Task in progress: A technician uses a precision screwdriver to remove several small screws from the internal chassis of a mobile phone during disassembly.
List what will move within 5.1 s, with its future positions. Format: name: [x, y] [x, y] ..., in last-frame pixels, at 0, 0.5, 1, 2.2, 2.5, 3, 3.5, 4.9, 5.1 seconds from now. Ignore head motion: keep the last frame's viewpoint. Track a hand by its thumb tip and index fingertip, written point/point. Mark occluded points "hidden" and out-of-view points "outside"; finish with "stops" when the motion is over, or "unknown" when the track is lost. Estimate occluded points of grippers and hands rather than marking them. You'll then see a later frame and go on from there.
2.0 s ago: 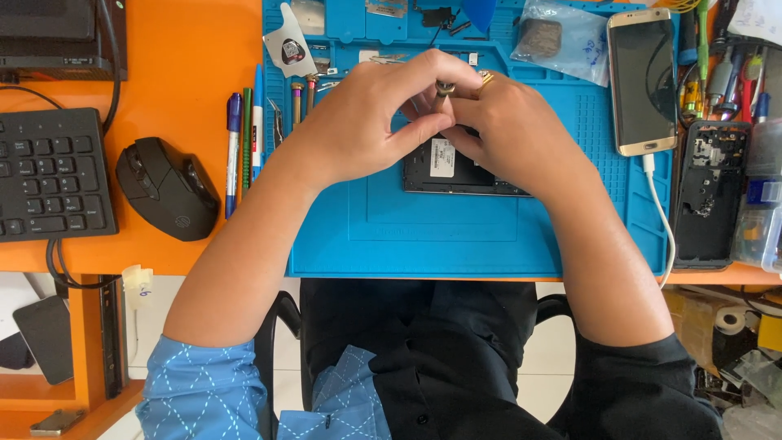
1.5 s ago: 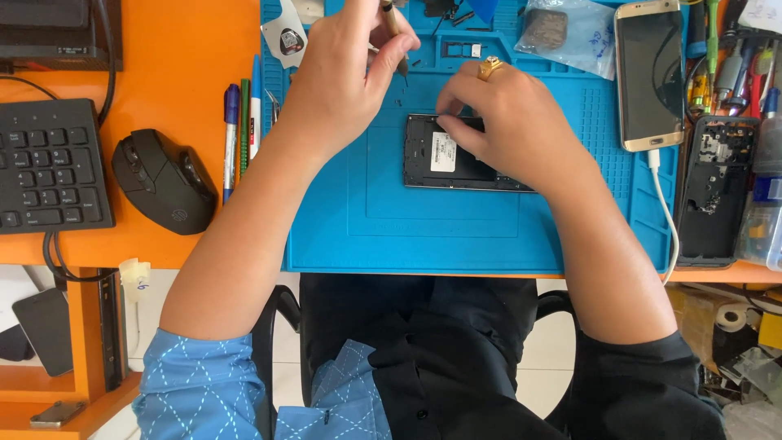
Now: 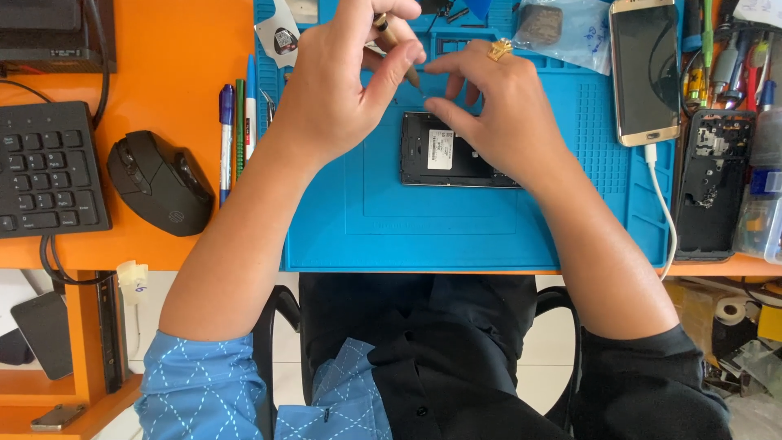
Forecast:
gold precision screwdriver: [401, 55] [408, 75] [420, 91] [412, 104] [411, 107] [412, 103] [410, 99] [377, 59] [388, 60]
left hand: [417, 49]/[412, 12] [431, 80]/[429, 72] [442, 96]/[439, 96] [413, 112]/[463, 86] [433, 115]/[461, 81] [443, 112]/[458, 76] [427, 101]/[455, 82] [381, 45]/[373, 58] [390, 41]/[387, 41]
right hand: [428, 105]/[428, 74] [430, 118]/[423, 105] [426, 113]/[428, 98] [431, 117]/[435, 110] [435, 119]/[435, 111] [431, 113]/[426, 111] [423, 115]/[430, 108] [415, 113]/[415, 89] [405, 112]/[414, 93]

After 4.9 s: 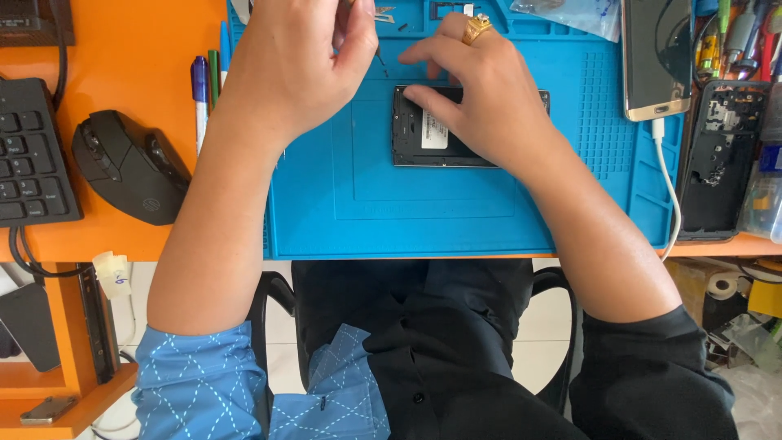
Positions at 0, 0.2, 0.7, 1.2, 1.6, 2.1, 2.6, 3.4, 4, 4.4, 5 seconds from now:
gold precision screwdriver: [364, 27] [376, 27] [374, 22] [373, 61] [388, 78] hidden hidden hidden hidden hidden [366, 45]
left hand: [368, 10]/[359, 25] [377, 5]/[374, 5] outside/[382, 11] [387, 61]/[393, 69] [399, 78]/[401, 87] [431, 87]/[435, 90] [427, 87]/[453, 83] [404, 87]/[450, 78] [407, 94]/[454, 85] [408, 86]/[444, 77] [378, 48]/[382, 74]
right hand: [408, 89]/[407, 61] [397, 87]/[406, 66] [404, 83]/[420, 80] [418, 99]/[413, 73] [419, 98]/[428, 92] [413, 89]/[434, 90] [421, 86]/[445, 80] [418, 89]/[438, 84] [415, 83]/[437, 96] [415, 86]/[438, 81] [419, 93]/[412, 76]

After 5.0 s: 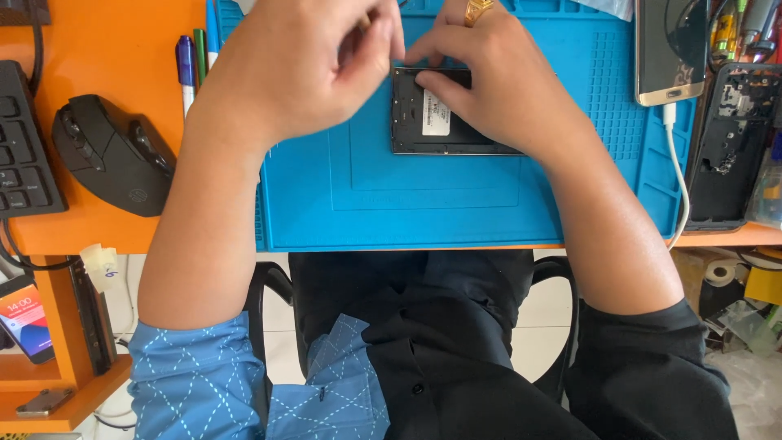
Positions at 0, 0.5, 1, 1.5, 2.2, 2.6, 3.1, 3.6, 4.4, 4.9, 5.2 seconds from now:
gold precision screwdriver: [364, 24] [369, 19] [380, 17] [385, 16] [382, 17] [379, 9] hidden hidden [404, 116] [410, 113] [418, 118]
left hand: [377, 28]/[382, 56] [366, 6]/[372, 23] outside/[384, 10] outside/[394, 12] outside/[393, 14] outside [404, 103]/[415, 117] [409, 109]/[452, 113] [402, 116]/[485, 99] [409, 119]/[486, 87] [409, 121]/[491, 106]
right hand: [420, 77]/[412, 59] [420, 68]/[412, 58] [412, 65]/[416, 42] [415, 55]/[424, 49] [421, 59]/[424, 55] [422, 53]/[425, 49] [428, 82]/[420, 77] [443, 74]/[424, 77] [448, 69]/[434, 82] [451, 61]/[453, 88] [446, 67]/[427, 85]

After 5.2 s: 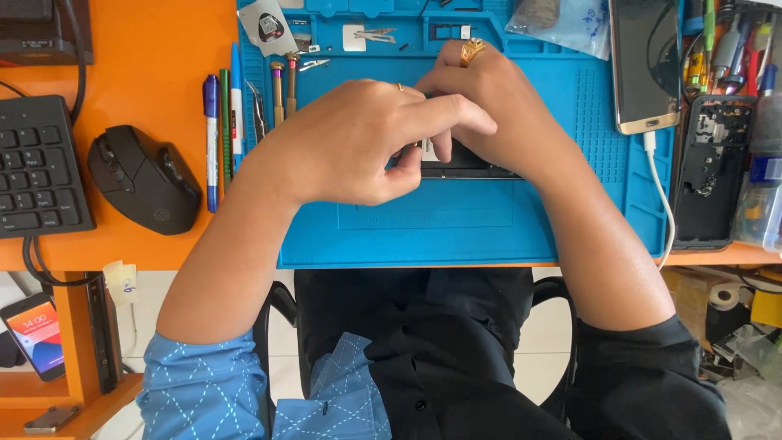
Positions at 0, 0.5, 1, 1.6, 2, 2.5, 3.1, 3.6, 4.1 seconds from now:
gold precision screwdriver: [418, 144] [372, 50] [374, 52] [385, 51] [382, 50] [390, 57] [394, 140] [401, 143] [409, 145]
left hand: [410, 147]/[483, 134] [380, 28]/[378, 45] [383, 29]/[381, 50] [388, 20]/[393, 40] [389, 21]/[394, 36] [396, 33]/[398, 42] [406, 126]/[418, 138] [407, 142]/[462, 141] [411, 150]/[477, 133]
right hand: [444, 100]/[427, 116] [424, 96]/[420, 90] [416, 100]/[416, 83] [407, 106]/[417, 93] [409, 96]/[420, 93] [410, 94]/[422, 82] [421, 107]/[416, 109] [426, 109]/[409, 104] [437, 103]/[418, 108]

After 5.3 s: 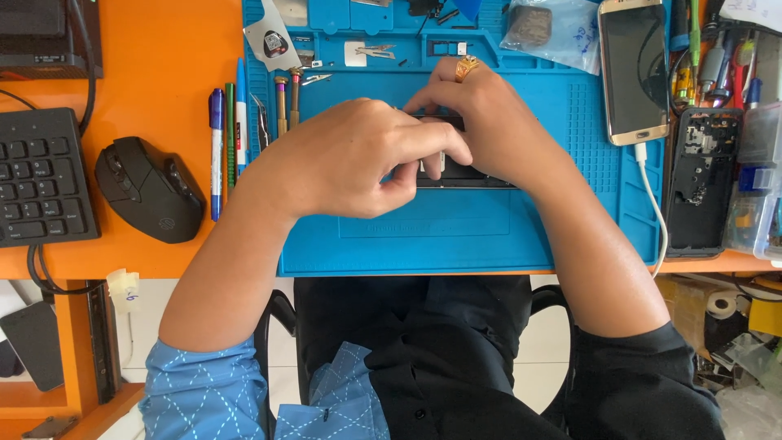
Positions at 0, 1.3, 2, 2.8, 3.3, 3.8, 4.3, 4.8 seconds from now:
gold precision screwdriver: hidden [373, 44] [391, 47] [375, 66] [380, 62] [390, 73] [399, 67] [414, 78]
black opened phone with white label: [462, 159] [469, 148] [434, 121] [436, 154] stops
left hand: [405, 164]/[459, 161] [384, 60]/[396, 31] [407, 86]/[392, 102] [394, 57]/[381, 54] [403, 71]/[389, 64] [400, 83]/[439, 36] [414, 84]/[417, 46] [410, 83]/[445, 49]
right hand: [426, 120]/[409, 115] [423, 136]/[448, 118] [482, 71]/[465, 31] [448, 126]/[449, 115] [429, 128]/[410, 109] [432, 121]/[392, 107] stops

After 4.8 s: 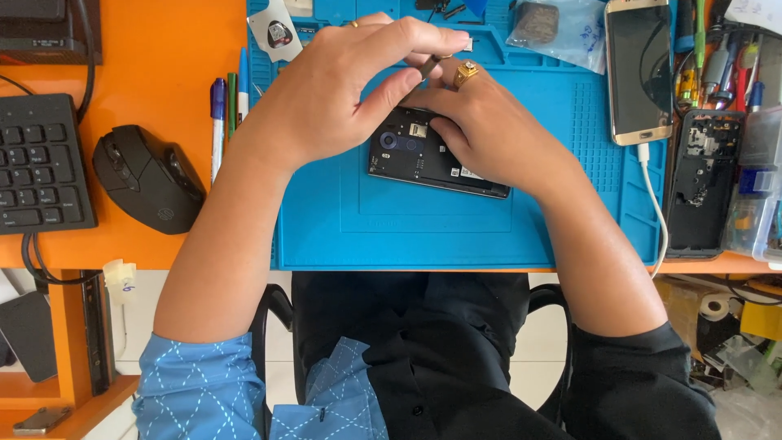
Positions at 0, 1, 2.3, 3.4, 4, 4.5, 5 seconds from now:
gold precision screwdriver: [423, 71] [397, 49] [396, 62] [405, 82] [399, 79] [393, 75] [348, 54]
left hand: [418, 77]/[455, 42] [402, 56]/[394, 45] [404, 73]/[396, 50] [390, 99]/[422, 44] [394, 103]/[412, 44] [394, 103]/[395, 41] [367, 66]/[365, 58]
right hand: [440, 117]/[398, 106] [440, 117]/[404, 101] [449, 122]/[411, 109] stops

